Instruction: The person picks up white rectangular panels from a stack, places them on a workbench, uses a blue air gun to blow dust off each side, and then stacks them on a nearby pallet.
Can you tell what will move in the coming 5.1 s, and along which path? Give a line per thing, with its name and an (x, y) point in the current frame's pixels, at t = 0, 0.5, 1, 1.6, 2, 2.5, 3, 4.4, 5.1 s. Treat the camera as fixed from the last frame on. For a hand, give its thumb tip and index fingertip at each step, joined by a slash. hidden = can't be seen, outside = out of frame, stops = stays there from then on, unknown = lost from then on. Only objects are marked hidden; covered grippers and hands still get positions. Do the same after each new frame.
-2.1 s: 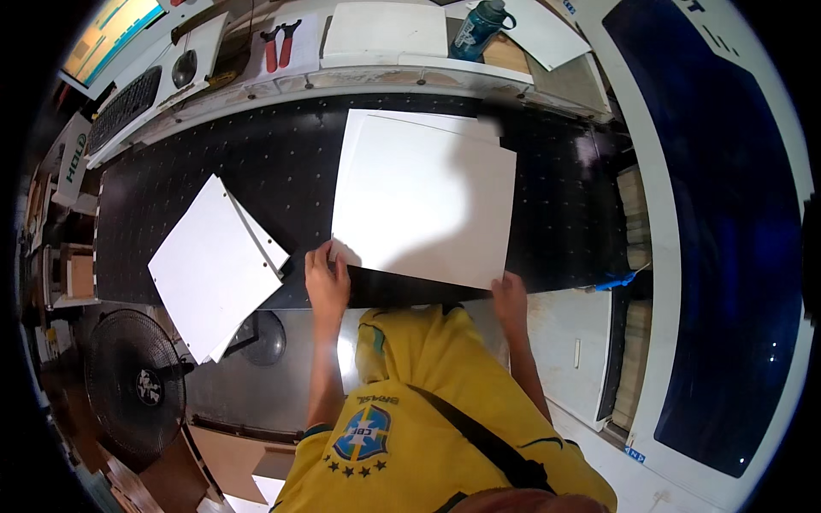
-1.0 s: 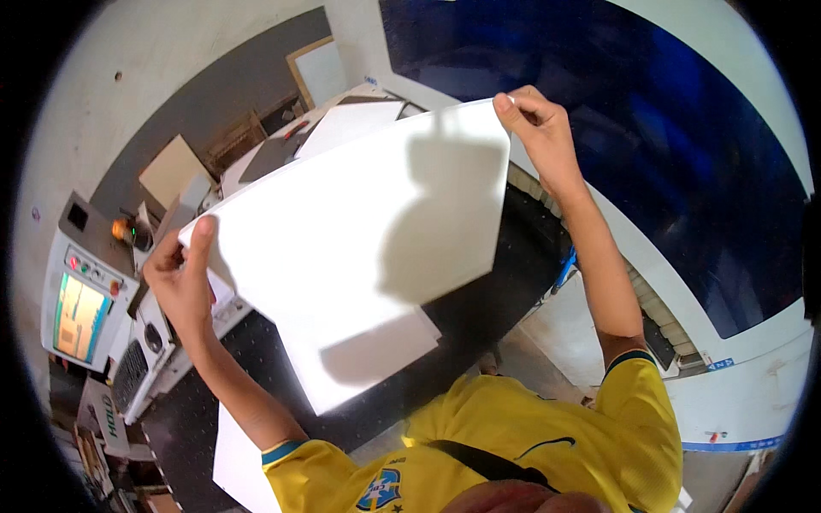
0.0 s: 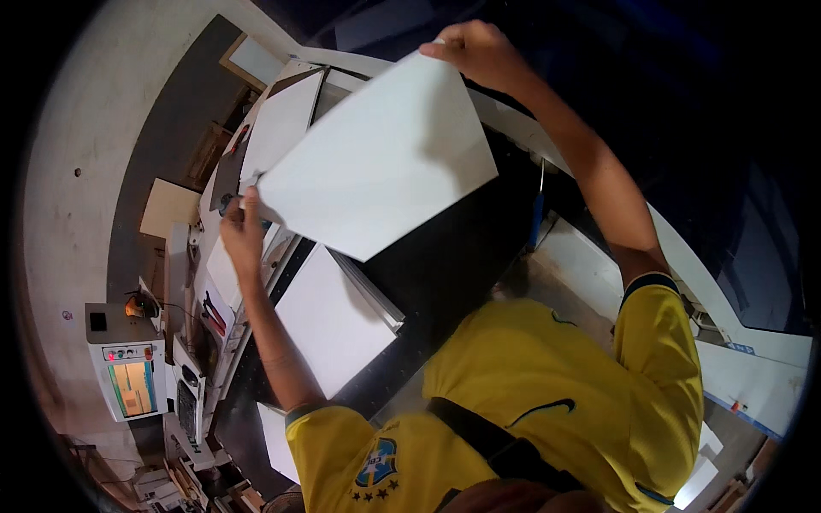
white rectangular panel: (378, 156) (408, 195) (434, 216) (406, 157) (414, 151) (411, 150) (406, 173) (404, 164) (409, 150)
blue air gun: (538, 218) (538, 218) (538, 218) (538, 218) (538, 218) (550, 218) (555, 201) (503, 160) (531, 216)
left hand: (251, 191)/(257, 209) (315, 205)/(321, 222) (441, 288)/(410, 269) (425, 212)/(404, 202) (436, 200)/(416, 190) (434, 202)/(420, 191) (433, 232)/(420, 229) (434, 219)/(413, 212) (433, 198)/(415, 190)
right hand: (420, 53)/(447, 62) (425, 97)/(446, 96) (476, 270)/(485, 255) (444, 204)/(453, 176) (460, 180)/(465, 165) (545, 242)/(563, 215) (546, 215)/(553, 220) (501, 173)/(514, 183) (518, 226)/(528, 209)

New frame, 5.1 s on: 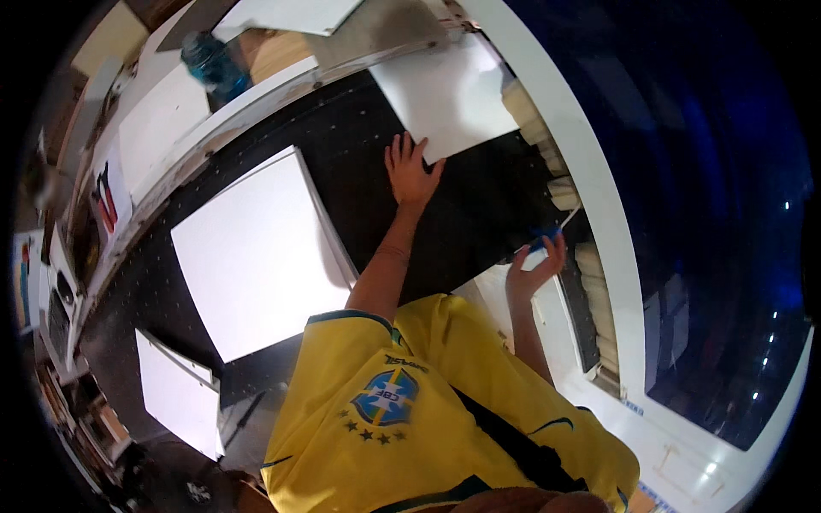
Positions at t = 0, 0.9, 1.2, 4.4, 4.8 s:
left hand: (442, 159)/(423, 139) (436, 166)/(421, 152) (439, 159)/(424, 151) (340, 428)/(341, 422) (259, 454)/(257, 446)
right hand: (524, 239)/(544, 230) (455, 162)/(483, 143) (456, 160)/(484, 140) (446, 371)/(449, 363) (275, 400)/(265, 392)

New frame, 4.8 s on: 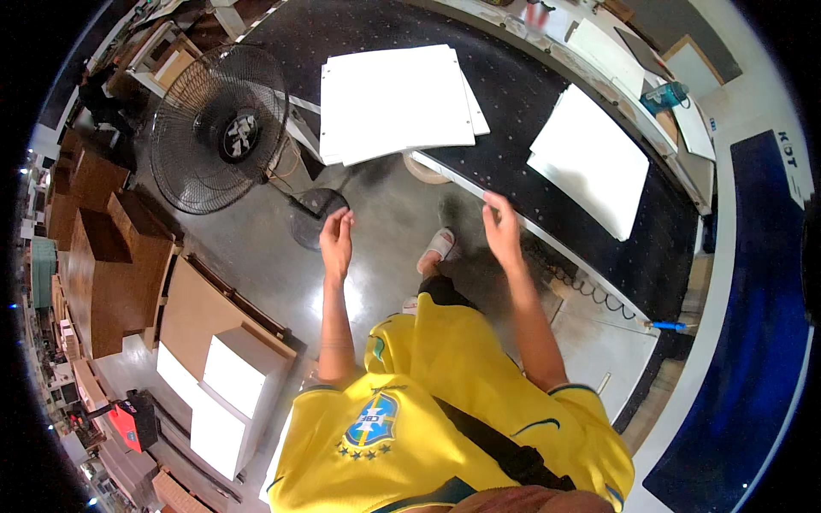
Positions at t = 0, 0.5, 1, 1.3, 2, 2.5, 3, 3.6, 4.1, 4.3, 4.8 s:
stack of white drilled panels: (395, 103) (388, 104) (388, 108) (385, 112) (421, 100) (433, 99) stops
left hand: (348, 216)/(349, 211) (330, 149)/(311, 155) (333, 132)/(318, 135) (333, 105)/(318, 107) (374, 76)/(364, 72) (379, 76)/(364, 88) (367, 93)/(355, 104) stops
right hand: (486, 208)/(487, 195) (459, 120)/(471, 115) (450, 117)/(459, 110) (442, 92)/(461, 86) (468, 136)/(489, 142) (470, 138)/(483, 150) (472, 139)/(491, 152) (473, 150)/(485, 152) (478, 150)/(490, 148) stops

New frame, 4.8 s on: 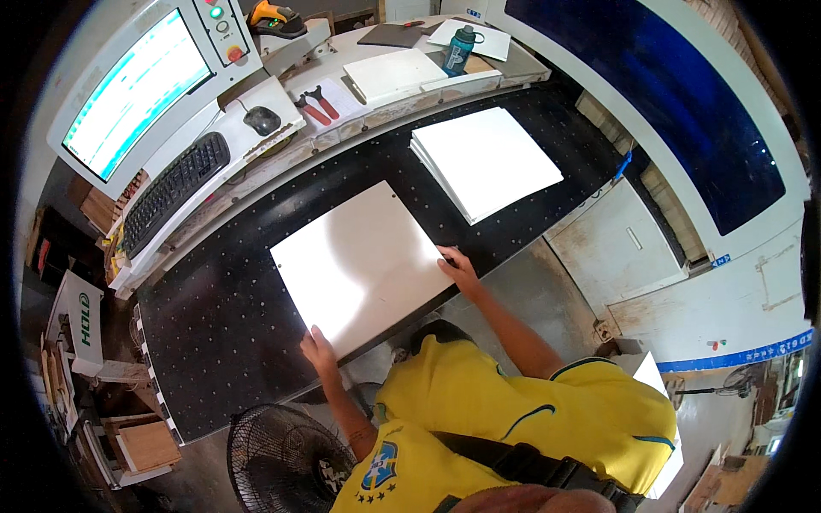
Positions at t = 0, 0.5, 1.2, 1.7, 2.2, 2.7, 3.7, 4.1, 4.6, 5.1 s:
blue air gun: (623, 165) (623, 165) (623, 165) (623, 165) (623, 165) (623, 165) (623, 165) (623, 165) (625, 158) (638, 150)
left hand: (314, 327)/(317, 334) (317, 325)/(310, 327) (317, 327)/(312, 328) (316, 329)/(311, 328) (333, 326)/(321, 320) (551, 267)/(558, 260) (594, 209)/(598, 206) (582, 179)/(585, 175) (573, 177)/(574, 174) (571, 153)/(570, 149)
right hand: (438, 261)/(434, 249) (440, 259)/(435, 247) (441, 259)/(435, 248) (439, 258)/(434, 249) (485, 318)/(480, 312) (558, 412)/(558, 406) (590, 307)/(582, 309) (621, 206)/(613, 210) (618, 170)/(609, 175) (633, 166)/(620, 178)

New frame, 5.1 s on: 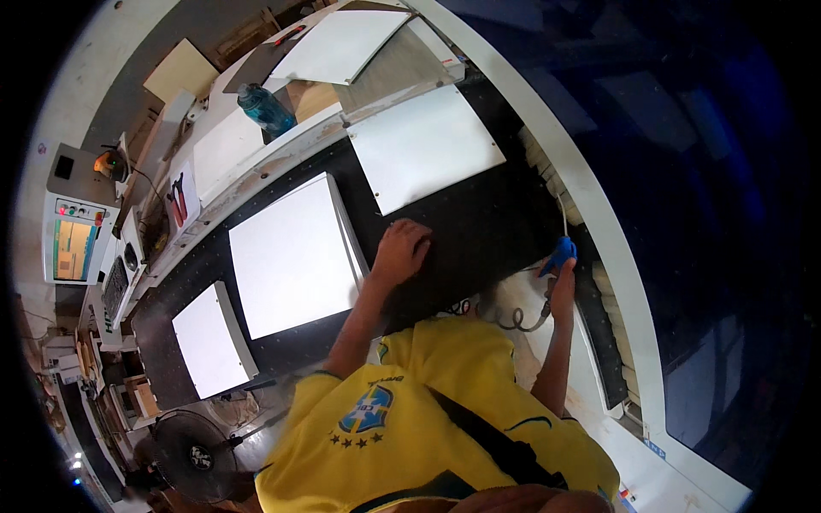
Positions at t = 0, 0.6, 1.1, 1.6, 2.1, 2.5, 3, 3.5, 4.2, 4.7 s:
white rectangular panel: (423, 146) (425, 147) (435, 177) (437, 211) (435, 224) (447, 213) (462, 220) (454, 240) (450, 236) (437, 233)
blue air gun: (561, 254) (560, 314) (449, 271) (472, 210) (515, 301) (520, 342) (579, 284) (562, 235) (558, 257) (558, 257)
left hand: (425, 241)/(427, 232) (458, 197)/(452, 171) (481, 231)/(476, 205) (470, 277)/(469, 250) (461, 280)/(454, 245) (461, 261)/(462, 235) (479, 291)/(477, 252) (454, 304)/(468, 278) (442, 301)/(456, 280) (433, 290)/(445, 274)
right hand: (569, 258)/(543, 268) (567, 320)/(553, 335) (465, 276)/(476, 291) (488, 199)/(484, 232) (526, 300)/(513, 325) (536, 329)/(523, 363) (585, 281)/(567, 303) (550, 236)/(542, 247) (553, 276)/(545, 276) (523, 259)/(512, 246)

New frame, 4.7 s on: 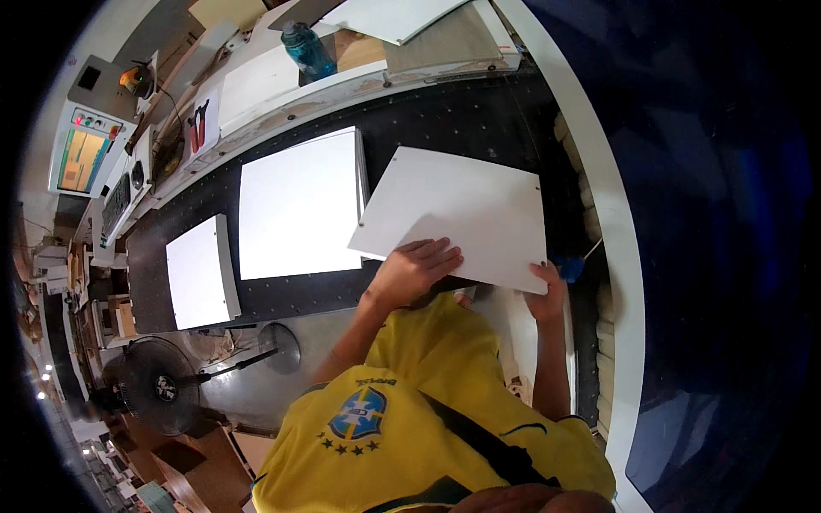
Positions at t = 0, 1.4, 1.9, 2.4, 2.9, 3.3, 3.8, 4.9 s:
white rectangular panel: (455, 215) (198, 274) stops
white rectangular panel: (299, 206) (299, 206) (299, 206) (300, 212) (315, 202) (337, 188) (459, 189) (488, 155)
left hand: (438, 272)/(454, 259) (191, 303)/(198, 302) (200, 313)/(191, 312) (253, 253)/(256, 249) (256, 254)/(256, 236) (273, 230)/(272, 200) (410, 251)/(419, 213) (439, 229)/(434, 204)
right hand: (535, 265)/(526, 249) (432, 258)/(420, 245) (411, 266)/(412, 259) (371, 267)/(371, 268) (413, 250)/(409, 253) (425, 265)/(427, 266) (465, 279)/(483, 260) (479, 234)/(506, 211)

